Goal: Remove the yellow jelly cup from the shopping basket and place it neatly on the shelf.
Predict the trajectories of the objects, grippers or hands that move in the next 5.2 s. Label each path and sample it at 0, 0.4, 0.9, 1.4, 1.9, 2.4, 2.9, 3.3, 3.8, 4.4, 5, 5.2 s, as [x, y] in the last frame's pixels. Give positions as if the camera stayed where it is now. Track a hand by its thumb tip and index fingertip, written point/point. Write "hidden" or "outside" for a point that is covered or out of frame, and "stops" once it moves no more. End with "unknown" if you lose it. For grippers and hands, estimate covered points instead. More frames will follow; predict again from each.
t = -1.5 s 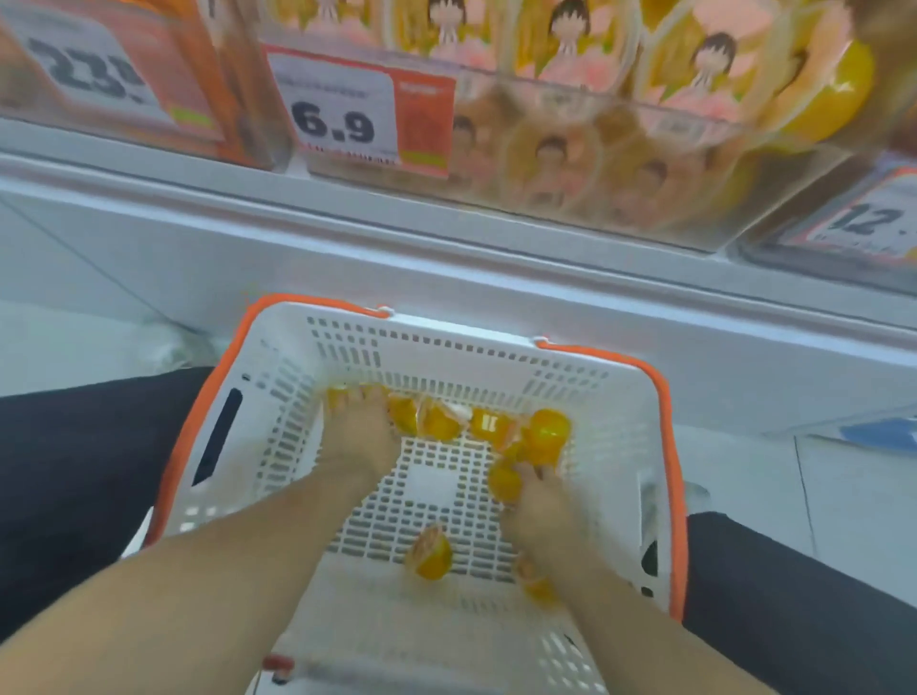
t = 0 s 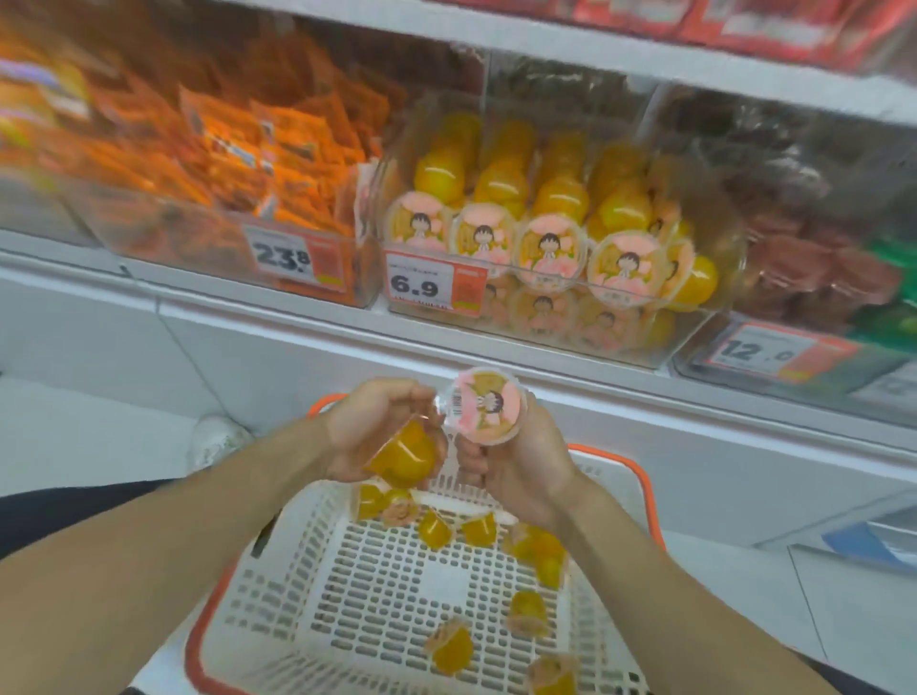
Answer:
yellow jelly cup: [486, 406] [522, 259] [522, 196] [494, 115] [488, 122] stops
yellow jelly cup: [405, 454] [461, 339] [485, 308] [465, 288] [457, 274] [449, 238] [520, 197] [553, 185] [553, 123] [543, 126] stops
left hand: [439, 396]/[449, 429] [499, 251]/[475, 279] [480, 200]/[482, 246] [422, 191]/[445, 246] [408, 192]/[437, 231] [406, 188]/[443, 183] [496, 203]/[507, 231] [548, 203]/[548, 228] [537, 250]/[540, 230] [532, 259]/[537, 239] [472, 472]/[477, 457] [416, 568]/[412, 530]
right hand: [485, 384]/[463, 426] [554, 217]/[501, 278] [546, 217]/[556, 184] [522, 132]/[521, 136] [515, 128]/[527, 143] [471, 172]/[467, 197] [559, 215]/[547, 234] [580, 204]/[586, 221] [587, 125]/[582, 132] [566, 144]/[582, 149] [545, 434]/[549, 428] [513, 597]/[521, 547]

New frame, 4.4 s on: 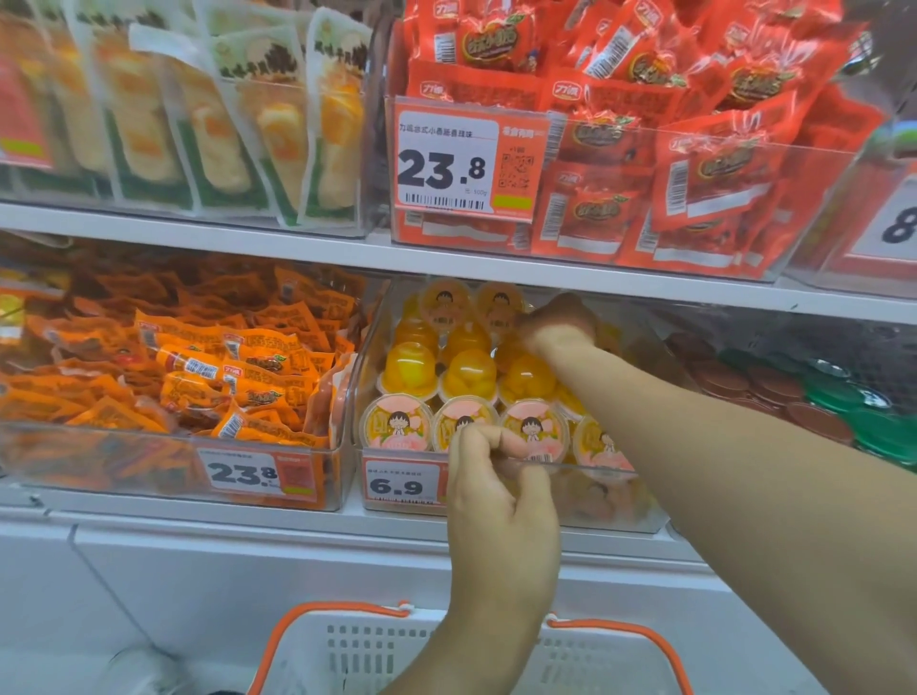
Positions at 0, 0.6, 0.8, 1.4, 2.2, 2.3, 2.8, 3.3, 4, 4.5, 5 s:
yellow jelly cup: hidden outside outside outside outside [539, 694] [541, 514] [545, 493] [558, 313] stops
yellow jelly cup: hidden outside outside outside outside outside [496, 579] [490, 546] [498, 542] [499, 530] [503, 519]
left hand: [528, 466]/[533, 452] outside/[483, 670] outside outside [518, 651]/outside [524, 613]/outside [527, 469]/[529, 518] [523, 442]/[538, 485] [504, 461]/[535, 506] [498, 448]/[530, 495] [507, 459]/[508, 440]
right hand: [523, 319]/[538, 323] [563, 641]/[566, 633] outside outside [506, 602]/outside [509, 572]/[537, 691] [546, 517]/[536, 534] [568, 483]/[572, 483] [574, 315]/[575, 316] [572, 322]/[590, 334] [527, 472]/[523, 470]

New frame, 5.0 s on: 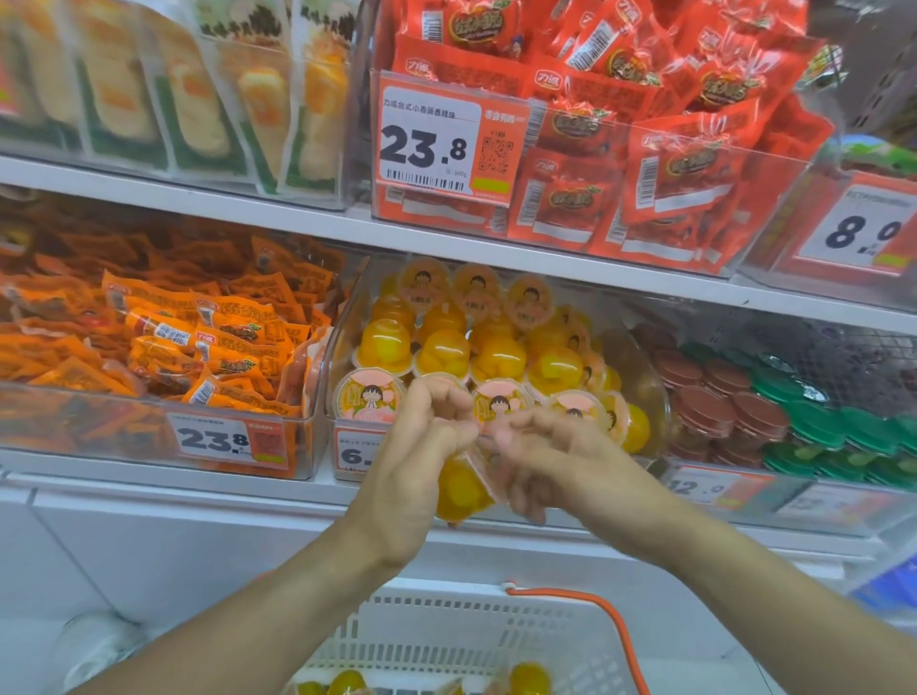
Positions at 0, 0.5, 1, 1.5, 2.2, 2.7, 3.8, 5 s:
yellow jelly cup: [466, 484] [514, 454] [583, 320] [579, 303] stops
left hand: [472, 430]/[475, 414] [557, 474]/[527, 396] [499, 490]/[486, 433] [490, 484]/[484, 428] [565, 343]/[551, 307] [570, 355]/[537, 326] outside/[360, 687] outside
right hand: [492, 444]/[489, 444] [539, 465]/[525, 470] [619, 321]/[627, 323] [609, 299]/[616, 303] [618, 309]/[612, 309] [608, 304]/[610, 315] outside outside

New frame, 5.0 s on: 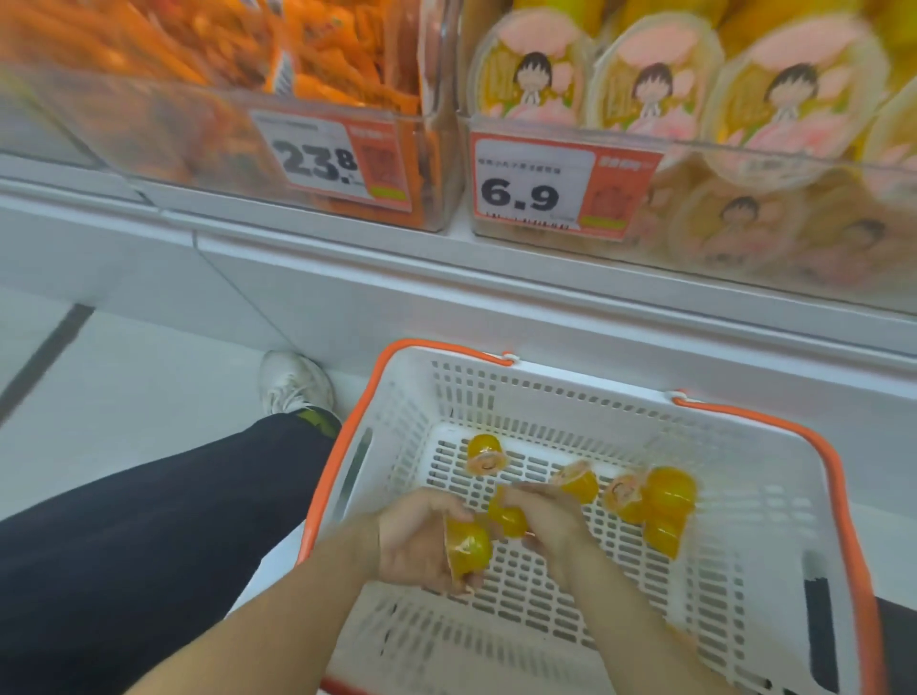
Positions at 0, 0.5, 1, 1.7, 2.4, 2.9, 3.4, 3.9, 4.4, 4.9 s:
yellow jelly cup: [507, 513] [524, 374] [573, 173] outside stops
yellow jelly cup: [467, 546] [460, 467] [443, 280] [583, 167] [558, 69] outside outside outside stops
yellow jelly cup: [576, 483] [576, 483] [576, 483] [576, 483] [576, 483] [576, 483] [576, 483] [576, 483] [576, 483] [594, 494]
right hand: [492, 501]/[499, 493] [458, 409]/[513, 310] [636, 162]/[657, 159] outside outside outside outside outside [699, 397]/[701, 390] [658, 518]/[648, 470]

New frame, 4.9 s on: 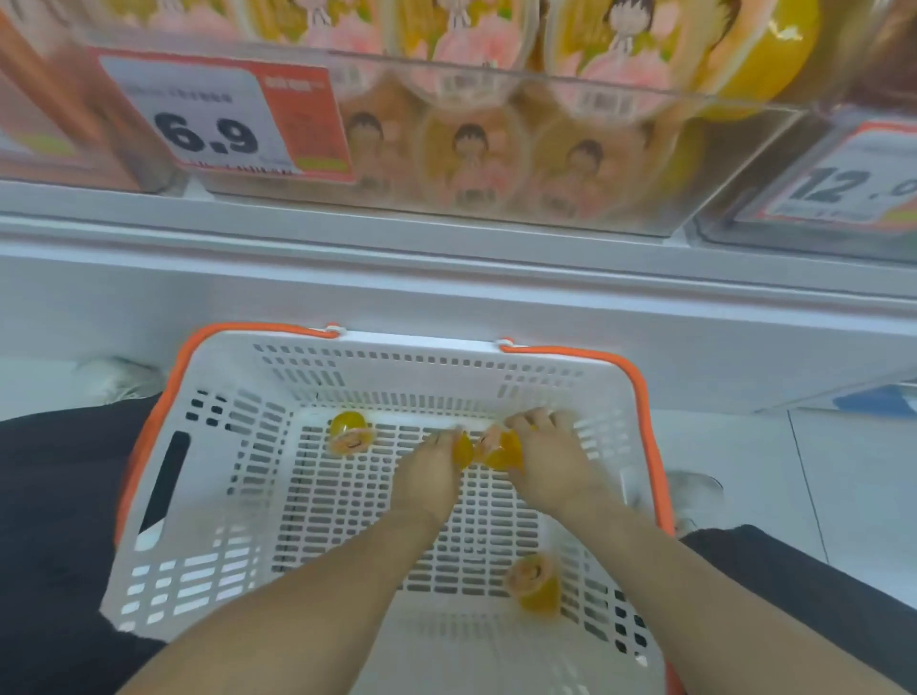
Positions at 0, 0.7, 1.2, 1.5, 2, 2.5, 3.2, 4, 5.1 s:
yellow jelly cup: [500, 449] [452, 496] [431, 317] [447, 106] outside outside stops
yellow jelly cup: [461, 450] [387, 494] [348, 442] [285, 368] [346, 141] [305, 100] hidden outside outside
left hand: [455, 456]/[458, 431] [404, 454]/[406, 471] [459, 309]/[431, 385] [475, 115]/[467, 256] outside/[439, 30] outside/[416, 10] unknown
right hand: [514, 462]/[504, 417] [461, 494]/[462, 487] [451, 328]/[472, 315] [515, 96]/[561, 139] outside outside outside outside outside

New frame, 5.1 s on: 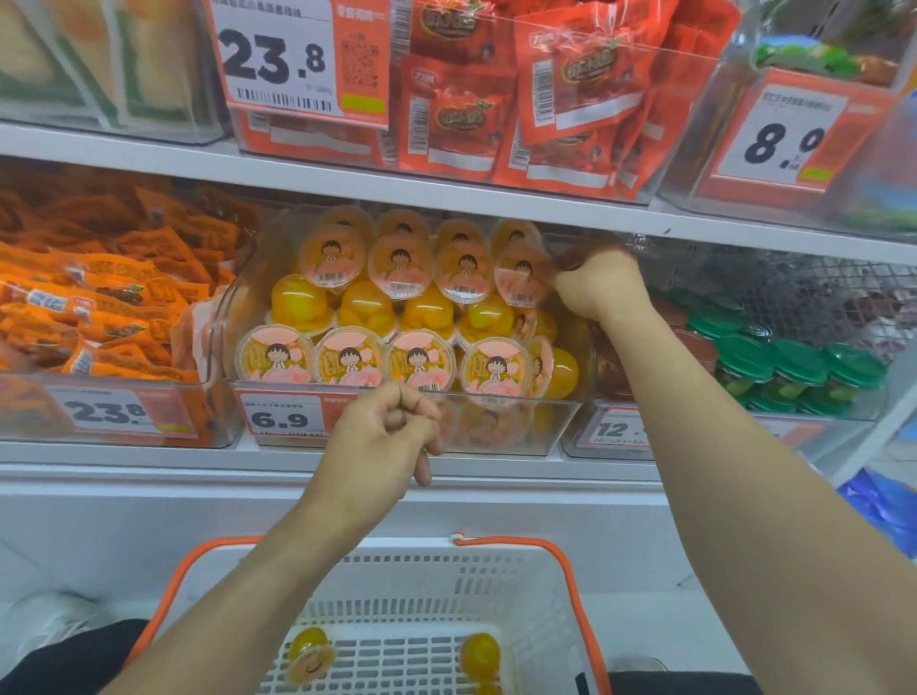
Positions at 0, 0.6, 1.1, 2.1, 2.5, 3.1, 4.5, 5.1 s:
yellow jelly cup: outside outside [454, 685] [385, 595] [381, 508] [397, 432] [313, 297] [305, 302]
yellow jelly cup: [309, 656] [309, 656] [323, 652] [304, 639] [282, 623] [328, 528] [236, 455] [273, 395]
left hand: [423, 424]/[432, 423] [435, 481]/[436, 497] [329, 662]/[320, 607] unknown
right hand: [539, 262]/[550, 268] [539, 294]/[542, 300] outside/[456, 651] [372, 567]/[369, 586] [410, 438]/[358, 503] [404, 465]/[396, 446] [333, 263]/[332, 259] [344, 254]/[350, 251]

